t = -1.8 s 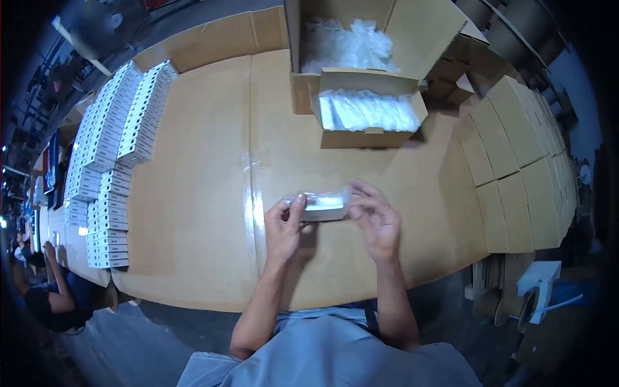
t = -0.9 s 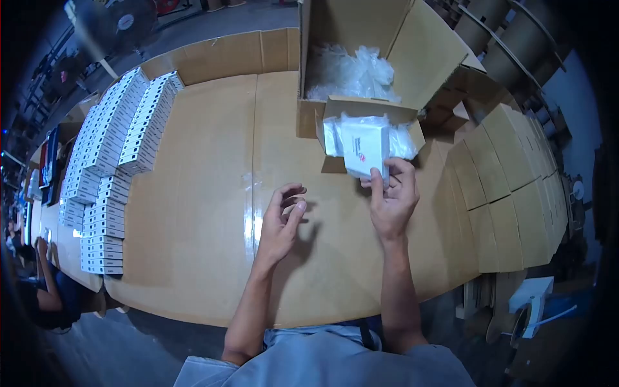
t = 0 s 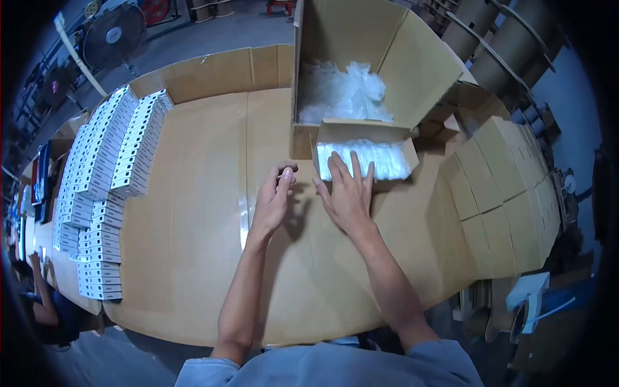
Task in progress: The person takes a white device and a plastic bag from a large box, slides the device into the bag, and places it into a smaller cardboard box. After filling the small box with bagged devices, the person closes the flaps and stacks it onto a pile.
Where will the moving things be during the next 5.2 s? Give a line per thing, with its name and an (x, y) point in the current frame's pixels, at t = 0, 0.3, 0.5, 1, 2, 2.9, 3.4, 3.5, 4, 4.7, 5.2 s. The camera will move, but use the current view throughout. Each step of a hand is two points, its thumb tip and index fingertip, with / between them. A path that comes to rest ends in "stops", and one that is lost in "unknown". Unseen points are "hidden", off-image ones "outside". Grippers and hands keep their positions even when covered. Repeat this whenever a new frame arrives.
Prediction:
small brown cardboard box: (365, 160) (365, 160) (364, 164) (358, 212) (358, 212) (361, 216) stops
left hand: (289, 170)/(296, 168) (321, 178)/(308, 172) (330, 163)/(312, 162) (297, 213)/(294, 202) (350, 236)/(322, 176) (337, 234)/(325, 215) (339, 234)/(328, 223) (337, 232)/(329, 224) (336, 229)/(338, 230) (355, 243)/(350, 241) (358, 242)/(335, 221)
right hand: (318, 183)/(333, 160) (383, 187)/(397, 172) (409, 161)/(416, 162) (417, 218)/(414, 225) (373, 235)/(395, 203) (371, 249)/(386, 241) (382, 245)/(388, 237) (395, 238)/(400, 232) (392, 242)/(393, 236) (373, 242)/(379, 245) (373, 244)/(393, 226)

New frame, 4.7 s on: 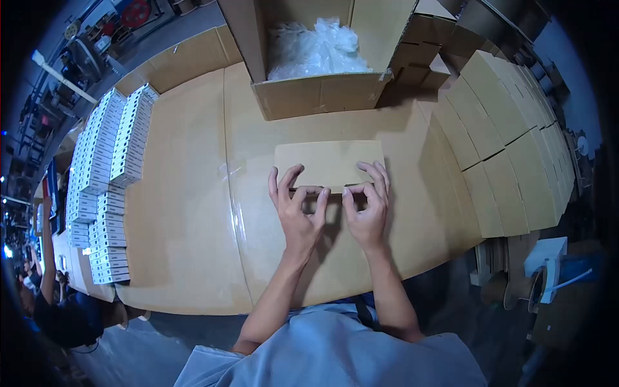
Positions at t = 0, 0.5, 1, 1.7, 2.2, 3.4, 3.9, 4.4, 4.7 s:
small brown cardboard box: (329, 166) (330, 167) (357, 181) (584, 165) (571, 168) (572, 167) (574, 158) stops
left hand: (325, 193)/(319, 191) (327, 191)/(298, 170) (338, 201)/(321, 175) (587, 159)/(575, 115) (566, 156)/(565, 117) (565, 153)/(565, 116) (555, 134)/(565, 111) stops
right hand: (347, 192)/(353, 194) (347, 194)/(367, 172) (380, 206)/(404, 182) unknown

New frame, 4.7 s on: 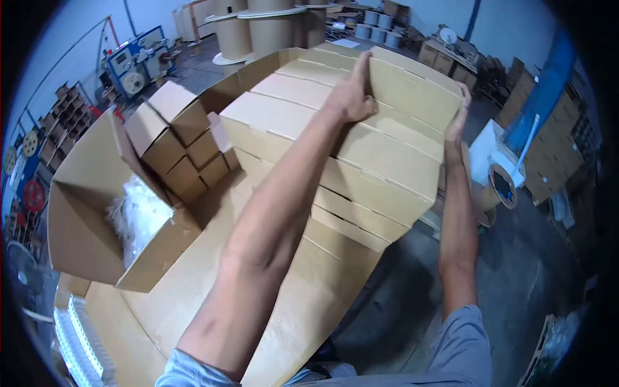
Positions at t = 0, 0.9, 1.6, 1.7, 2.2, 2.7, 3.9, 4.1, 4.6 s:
small brown cardboard box: (223, 138) (223, 138) (226, 113) (227, 110) (229, 91) (107, 175) (186, 324) (180, 330) (182, 325)
left hand: (369, 99)/(363, 51) (183, 144)/(176, 112) (188, 149)/(188, 130) (185, 152)/(185, 133) (183, 151)/(188, 127) (171, 221)/(131, 185) (192, 366)/(156, 340) (183, 358)/(153, 336) (150, 353)/(145, 337)
right hand: (466, 102)/(458, 83) (201, 76)/(205, 72) (239, 121)/(251, 111) (239, 120)/(251, 110) (213, 75)/(228, 62) (171, 241)/(204, 160) (185, 282)/(187, 268) (185, 309)/(181, 286) (203, 294)/(205, 285)

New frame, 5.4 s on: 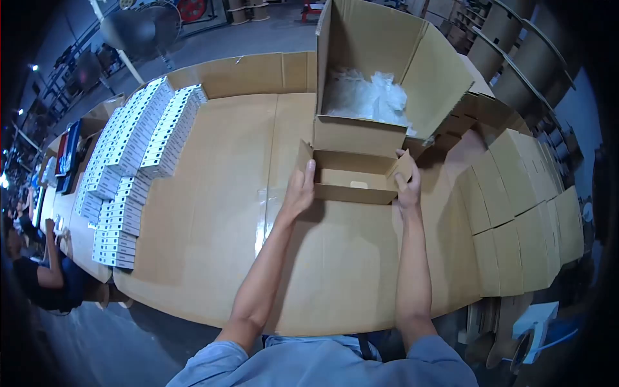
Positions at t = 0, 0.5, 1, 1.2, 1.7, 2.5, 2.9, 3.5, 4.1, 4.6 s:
small brown cardboard box: (355, 172) (360, 160) (356, 162) stops
white square device: hidden hidden (143, 175) (149, 175) (251, 216) (434, 200) (452, 122) (378, 188) (361, 236) (362, 240)
clear plastic bag: hidden hidden hidden hidden hidden (352, 85) (376, 66) (339, 182) (327, 249) (327, 256)
left hand: (311, 163)/(311, 158) (317, 160)/(299, 143) (155, 181)/(148, 167) (150, 180)/(148, 169) (247, 238)/(242, 232) (347, 80)/(344, 80) (373, 56)/(378, 55) (317, 181)/(300, 195) (304, 231)/(298, 228) (320, 226)/(321, 233)
right hand: (394, 175)/(398, 152) (400, 154)/(414, 147) (405, 194)/(429, 174) (361, 210)/(378, 179) (262, 239)/(271, 206) (434, 215)/(430, 207) (434, 142)/(441, 128) (371, 199)/(365, 201) (356, 247)/(353, 246) (353, 256)/(352, 248)

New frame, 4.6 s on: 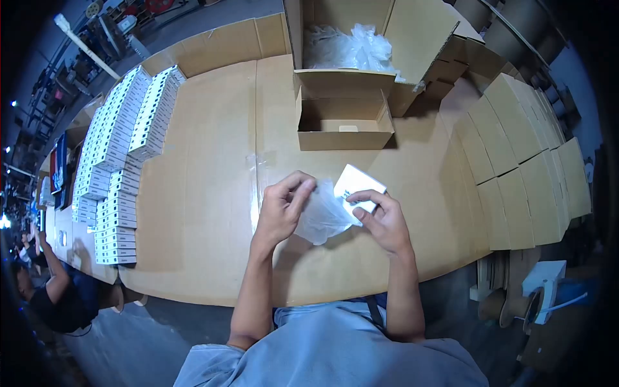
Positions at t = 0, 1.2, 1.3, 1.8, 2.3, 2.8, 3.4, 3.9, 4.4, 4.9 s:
white square device: (358, 193) (363, 182) (361, 188) (354, 206) (352, 204) (389, 166) (326, 179) (317, 181) (320, 199) (323, 199)
clear plastic bag: (322, 213) (337, 195) (332, 202) (324, 181) (321, 190) (332, 210) (325, 209) (318, 205) (320, 202) (323, 196)
left hand: (311, 181)/(313, 190) (324, 189)/(319, 185) (320, 188)/(315, 188) (297, 181)/(260, 157) (322, 203)/(310, 183) (331, 223)/(322, 201) (326, 210)/(320, 190) (294, 186)/(308, 186) (288, 189)/(297, 165) (285, 193)/(294, 171)
right hand: (351, 210)/(349, 202) (351, 202)/(355, 199) (348, 207)/(353, 203) (356, 206)/(350, 209) (355, 208)/(347, 208) (399, 182)/(428, 149) (345, 167)/(349, 153) (344, 198)/(346, 192) (350, 206)/(352, 199) (335, 207)/(341, 184)

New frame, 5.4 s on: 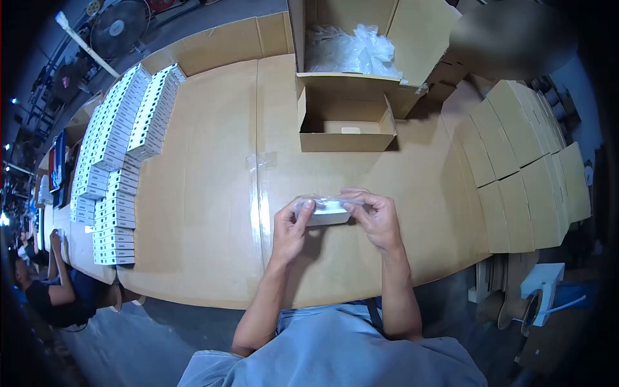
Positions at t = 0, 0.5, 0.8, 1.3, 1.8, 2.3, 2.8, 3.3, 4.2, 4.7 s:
white square device: (327, 211) (326, 207) (329, 208) (362, 104) (394, 108) (385, 116) stops
clear plastic bag: (327, 208) (326, 205) (326, 209) (362, 102) (394, 106) (385, 114) stops
white square device: hidden hidden hidden hidden hidden hidden (116, 158) (127, 158) (371, 138) (433, 135)
left hand: (310, 200)/(320, 200) (293, 193)/(311, 194) (308, 199)/(314, 182) (334, 160)/(335, 130) (347, 164)/(349, 130) (355, 163)/(351, 129) (206, 155)/(202, 140) (141, 164)/(137, 151) (331, 74)/(339, 68) (321, 63)/(319, 57)
right hand: (345, 206)/(341, 204) (339, 216)/(334, 199) (344, 211)/(341, 197) (371, 129)/(381, 124) (396, 123)/(403, 109) (392, 120)/(396, 115) (392, 130)/(396, 117) (359, 128)/(367, 109) (368, 173)/(361, 166) (422, 168)/(418, 160)

